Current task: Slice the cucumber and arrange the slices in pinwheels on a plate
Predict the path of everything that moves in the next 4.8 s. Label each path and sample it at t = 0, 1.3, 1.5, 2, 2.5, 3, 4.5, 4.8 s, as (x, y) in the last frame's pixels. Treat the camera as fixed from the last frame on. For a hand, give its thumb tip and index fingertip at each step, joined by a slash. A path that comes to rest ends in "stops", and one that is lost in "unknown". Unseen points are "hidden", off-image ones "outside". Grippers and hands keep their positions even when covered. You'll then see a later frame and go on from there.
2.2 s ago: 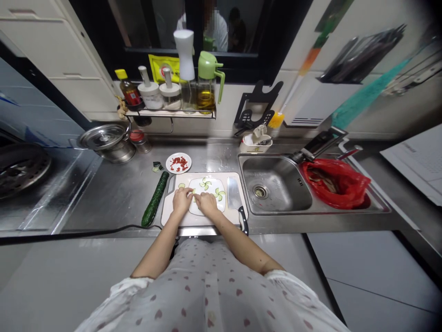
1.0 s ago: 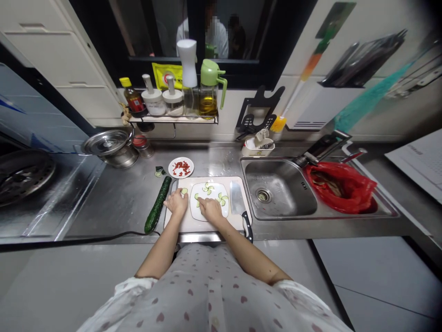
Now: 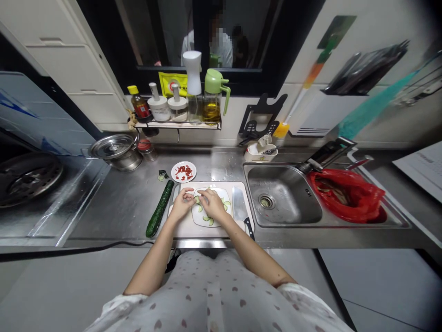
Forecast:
left hand: (196, 199)/(193, 191) (202, 196)/(199, 187) (202, 195)/(198, 185) (203, 197)/(197, 185) (204, 197)/(199, 186) (203, 198)/(201, 191) (193, 205)/(194, 204) (193, 205)/(194, 204)
right hand: (201, 197)/(198, 193) (207, 196)/(203, 197) (206, 198)/(204, 199) (205, 199)/(205, 202) (206, 199)/(205, 202) (206, 199)/(206, 202) (203, 200)/(202, 202) (202, 200)/(202, 202)

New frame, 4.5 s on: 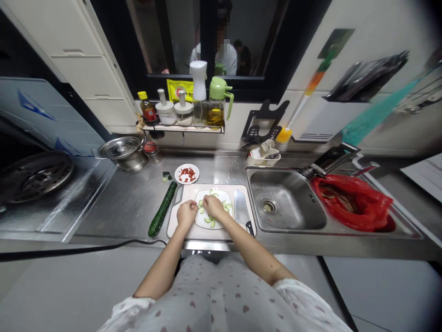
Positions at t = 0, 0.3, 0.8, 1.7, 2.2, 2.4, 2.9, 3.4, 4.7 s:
left hand: (196, 206)/(197, 205) (195, 206)/(196, 206) (195, 207)/(196, 205) (194, 206)/(193, 204) (194, 206)/(193, 203) (196, 204)/(193, 200) (199, 204)/(195, 197) (187, 189)/(184, 186) (180, 173)/(182, 173)
right hand: (205, 202)/(204, 204) (205, 202)/(204, 204) (204, 203)/(204, 203) (202, 204)/(205, 203) (204, 202)/(204, 202) (208, 200)/(207, 200) (217, 206)/(216, 208) (223, 209)/(221, 211) (226, 209)/(223, 212)

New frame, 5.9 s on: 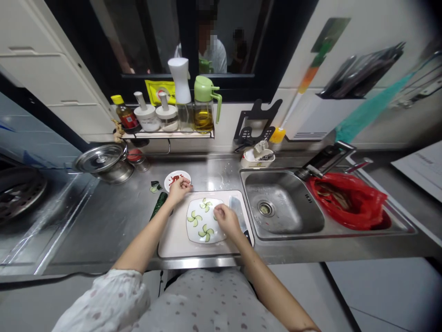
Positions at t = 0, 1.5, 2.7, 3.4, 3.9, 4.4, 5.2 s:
small red chili piece: (189, 186) (205, 202) stops
left hand: (192, 187)/(189, 184) (203, 203)/(203, 201) (203, 202)/(204, 200) (204, 203)/(204, 201) (202, 202)/(203, 200) (190, 193)/(190, 192) (179, 183)/(180, 182)
right hand: (216, 210)/(215, 211) (207, 203)/(207, 205) (208, 202)/(208, 203) (207, 203)/(208, 204) (209, 201)/(209, 202) (220, 211)/(219, 213) (222, 217)/(221, 219)

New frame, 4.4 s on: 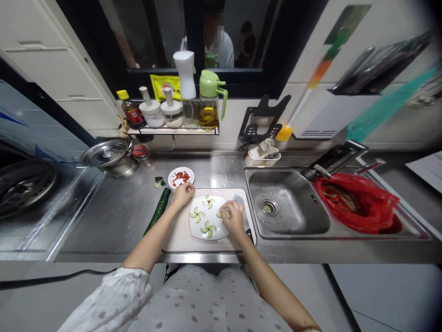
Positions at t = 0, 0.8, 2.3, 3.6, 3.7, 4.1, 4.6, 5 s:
small red chili piece: hidden hidden (179, 181) (198, 185) (200, 186) (209, 191) (211, 196) (212, 196)
left hand: (192, 190)/(193, 189) (182, 179)/(183, 178) (177, 181)/(178, 182) (195, 185)/(195, 186) (198, 187)/(198, 188) (205, 193)/(206, 192) (207, 198)/(208, 197) (209, 199)/(210, 197)
right hand: (222, 208)/(221, 211) (224, 214)/(223, 217) (225, 214)/(222, 216) (222, 208)/(219, 210) (221, 204)/(218, 205) (215, 194)/(212, 192) (212, 197)/(211, 197) (218, 198)/(216, 198)

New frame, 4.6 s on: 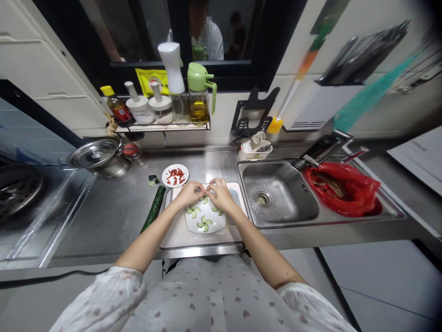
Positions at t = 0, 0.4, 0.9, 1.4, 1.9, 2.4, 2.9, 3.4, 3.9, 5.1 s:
small red chili piece: (206, 191) (207, 191) (211, 200) (215, 204) (216, 206) (217, 207) (217, 207) (217, 206) hidden (218, 207)
left hand: (202, 193)/(203, 192) (204, 194)/(206, 192) (210, 202)/(211, 201) (214, 205)/(213, 204) (215, 206)/(214, 204) (215, 205)/(214, 204) (215, 205)/(214, 204) (215, 206)/(215, 204) (208, 198)/(207, 199) (172, 182)/(171, 183)
right hand: (207, 192)/(206, 192) (213, 193)/(211, 193) (219, 205)/(219, 206) (220, 206)/(219, 207) (220, 206)/(219, 208) (221, 205)/(220, 206) (221, 205)/(220, 206) (220, 205)/(219, 206) (218, 206)/(217, 206) (215, 219)/(212, 220)

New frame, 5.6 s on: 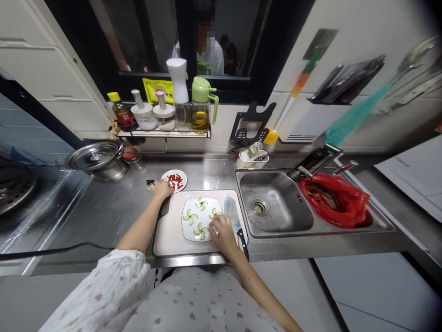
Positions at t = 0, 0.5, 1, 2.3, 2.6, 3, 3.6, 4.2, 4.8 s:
small red chili piece: hidden hidden (175, 186) (200, 200) (200, 202) (200, 208) (201, 229) stops
left hand: (172, 187)/(170, 188) (173, 188)/(171, 189) (178, 184)/(176, 187) (199, 199)/(200, 201) (199, 202)/(199, 204) (200, 210)/(200, 210) (197, 227)/(196, 222) (199, 229)/(198, 225) (197, 227)/(195, 222)
right hand: (212, 226)/(209, 227) (213, 227)/(210, 228) (214, 227)/(211, 229) (203, 200)/(201, 202) (203, 203)/(201, 205) (203, 211)/(201, 213) (204, 229)/(203, 230) (203, 229)/(202, 231) (204, 226)/(203, 228)

